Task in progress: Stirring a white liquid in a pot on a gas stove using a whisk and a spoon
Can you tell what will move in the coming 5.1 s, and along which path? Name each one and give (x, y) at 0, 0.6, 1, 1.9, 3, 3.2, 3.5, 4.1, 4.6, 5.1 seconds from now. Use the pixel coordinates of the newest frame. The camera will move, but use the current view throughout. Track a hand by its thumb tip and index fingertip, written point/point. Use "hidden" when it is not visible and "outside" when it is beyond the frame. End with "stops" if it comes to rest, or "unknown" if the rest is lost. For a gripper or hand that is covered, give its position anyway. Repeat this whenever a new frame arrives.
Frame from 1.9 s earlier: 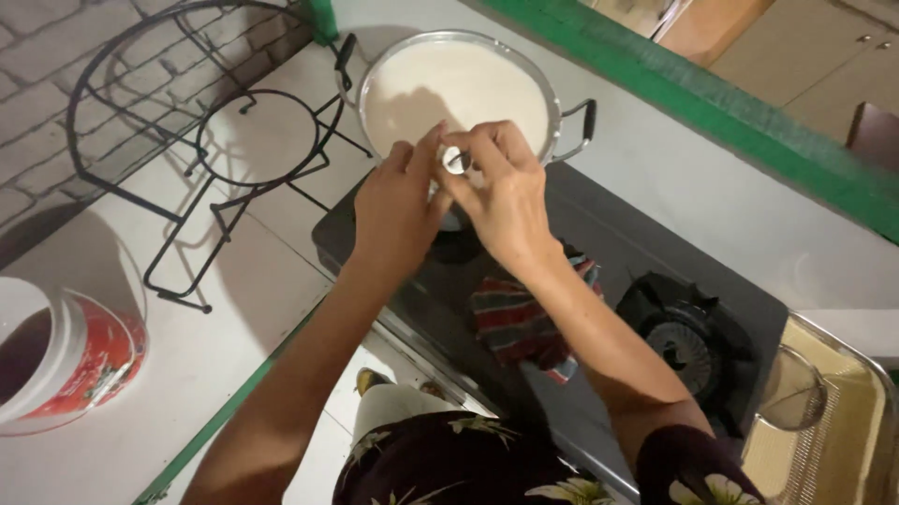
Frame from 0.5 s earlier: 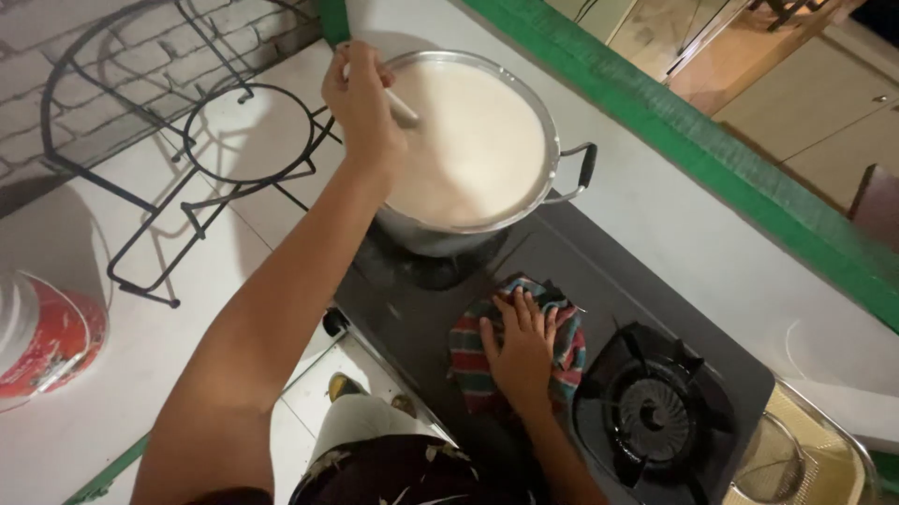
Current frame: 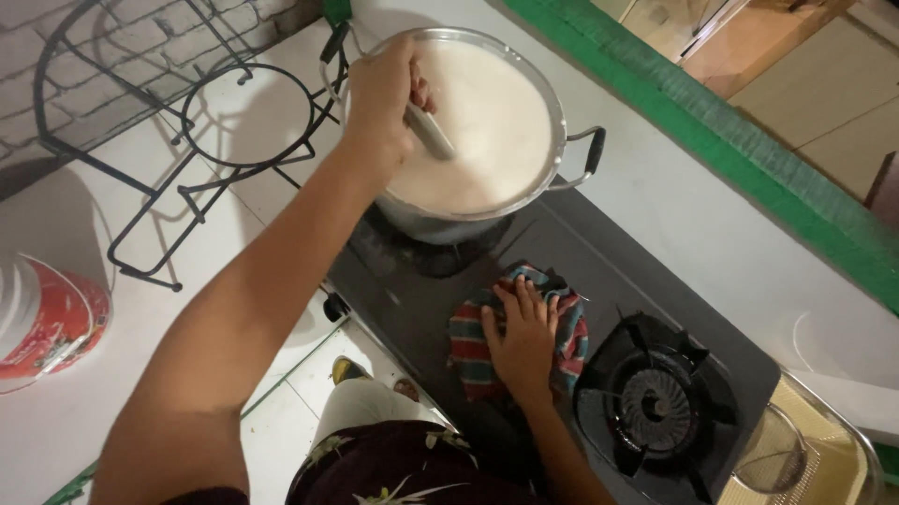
metal whisk: (434, 139) (394, 127) (392, 130) (390, 136) (417, 146) (403, 129) (380, 138) (392, 154) (454, 132) (391, 166)
left hand: (415, 52)/(409, 74) (387, 1)/(369, 52) (411, 3)/(402, 46) outside/(375, 48) (421, 23)/(400, 65) (401, 29)/(388, 67) (378, 71)/(355, 99) (376, 156)/(360, 158) (447, 136)/(432, 143) (389, 160)/(333, 148)

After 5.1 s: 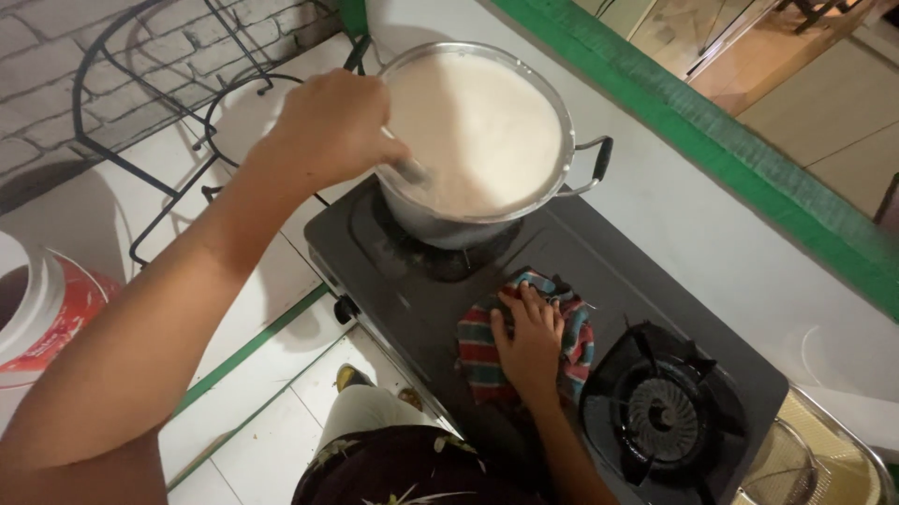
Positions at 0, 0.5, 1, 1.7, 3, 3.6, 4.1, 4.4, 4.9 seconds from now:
metal whisk: (409, 168) (418, 135) (430, 136) (410, 148) (411, 129) (371, 140) (390, 167) (402, 164) (400, 165)
left hand: (406, 163)/(355, 150) (423, 143)/(391, 146) (381, 123)/(369, 148) (405, 150)/(379, 154) (389, 140)/(375, 154) (338, 183)/(311, 168) (363, 184)/(345, 202) (356, 177)/(360, 185) (382, 178)/(350, 201)

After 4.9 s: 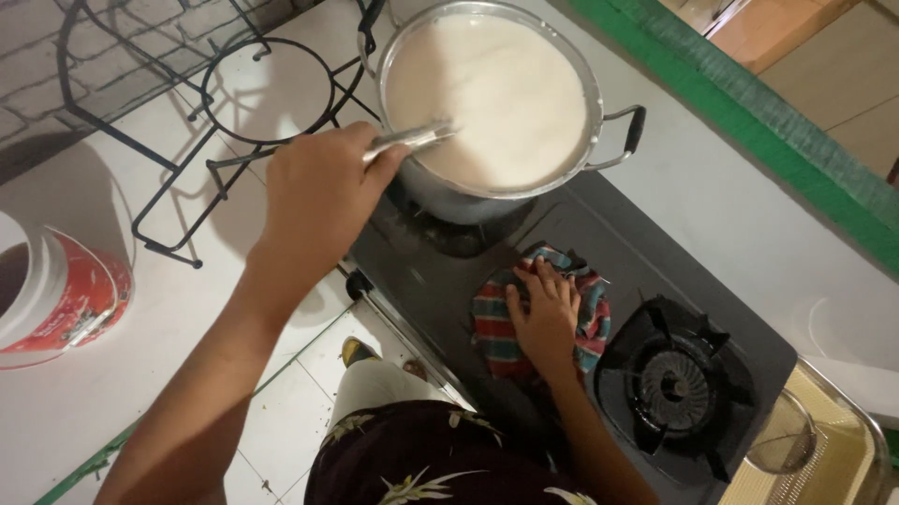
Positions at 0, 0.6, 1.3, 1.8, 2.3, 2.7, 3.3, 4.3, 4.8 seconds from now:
metal whisk: (424, 135) (475, 127) (442, 76) (439, 134) (525, 97) (463, 82) (509, 116) (461, 129) (517, 90)
left hand: (405, 149)/(370, 173) (484, 107)/(459, 96) (443, 73)/(420, 38) (441, 131)/(425, 100) (544, 71)/(521, 51) (464, 68)/(451, 46) (523, 80)/(486, 71) (467, 97)/(434, 82) (531, 57)/(503, 49)

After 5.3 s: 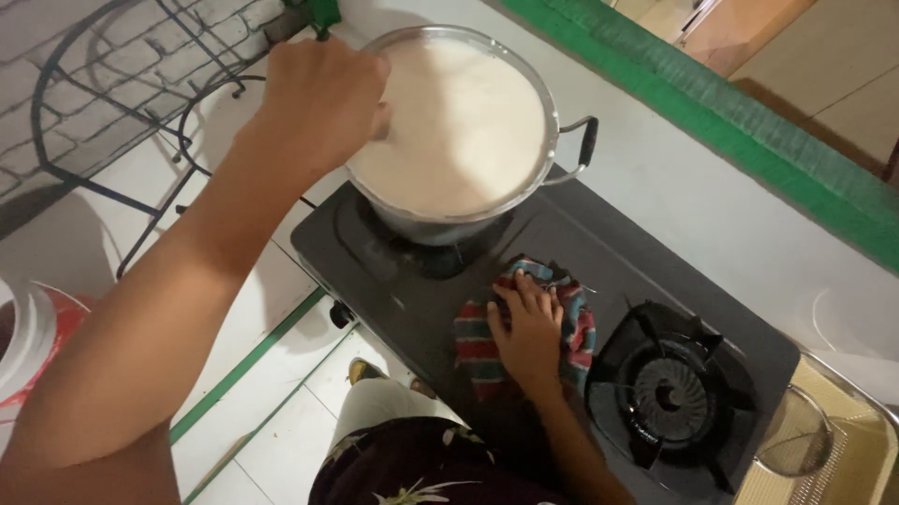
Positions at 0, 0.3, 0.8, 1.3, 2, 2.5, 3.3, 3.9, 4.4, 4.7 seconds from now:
metal whisk: (382, 129) (379, 155) (471, 135) (403, 108) (444, 165) (449, 101) (410, 172) (463, 105) (364, 138) (386, 174)
left hand: (376, 108)/(354, 105) (386, 127)/(361, 122) (488, 103)/(457, 95) (404, 81)/(394, 63) (459, 133)/(422, 120) (455, 73)/(431, 60) (415, 137)/(389, 128) (472, 71)/(446, 61) (364, 110)/(345, 104) (393, 137)/(370, 133)

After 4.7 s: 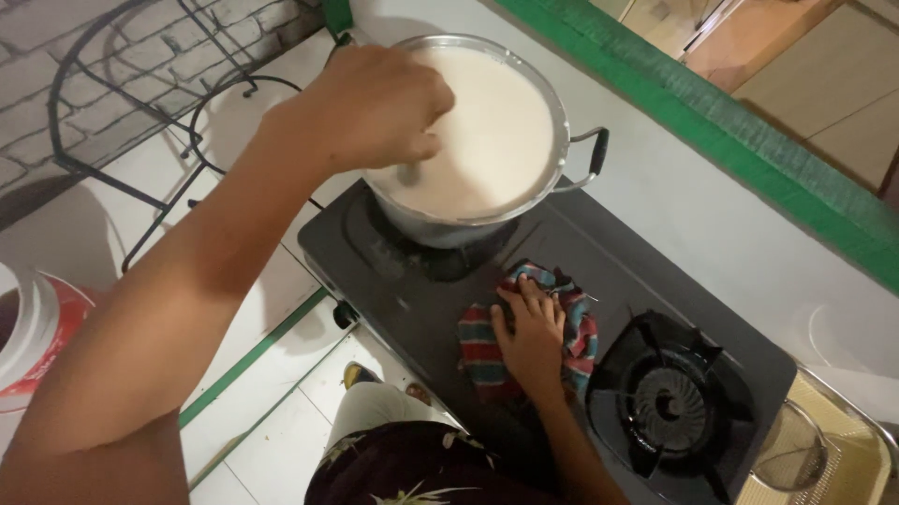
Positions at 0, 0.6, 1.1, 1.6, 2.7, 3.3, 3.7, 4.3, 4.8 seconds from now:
metal whisk: (409, 173) (470, 102) (404, 140) (446, 192) (413, 170) (468, 129) (447, 150) (413, 185) (484, 125)
left hand: (416, 137)/(396, 132) (475, 77)/(465, 60) (411, 136)/(372, 127) (458, 161)/(425, 141) (423, 121)/(409, 126) (475, 83)/(464, 88) (412, 90)/(415, 97) (434, 137)/(432, 136) (493, 71)/(472, 77)

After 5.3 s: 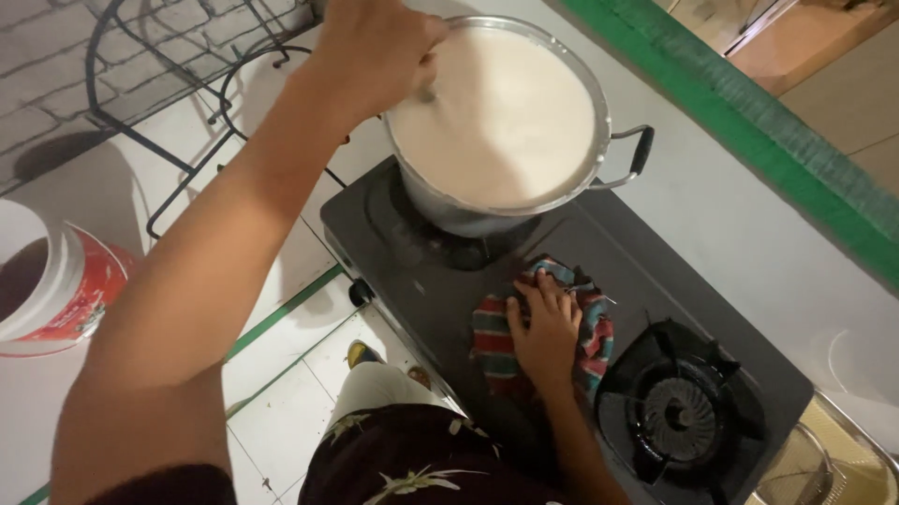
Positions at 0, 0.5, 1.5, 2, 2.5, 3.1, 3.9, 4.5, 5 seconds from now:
metal whisk: (424, 94) (473, 157) (430, 136) (520, 132) (492, 145) (457, 161) (516, 123) (437, 140) (444, 116)
left hand: (418, 51)/(420, 53) (488, 107)/(456, 110) (432, 99)/(424, 101) (543, 81)/(513, 86) (473, 67)/(462, 74) (489, 119)/(470, 120) (514, 84)/(488, 88) (423, 124)/(397, 123) (437, 79)/(408, 82)

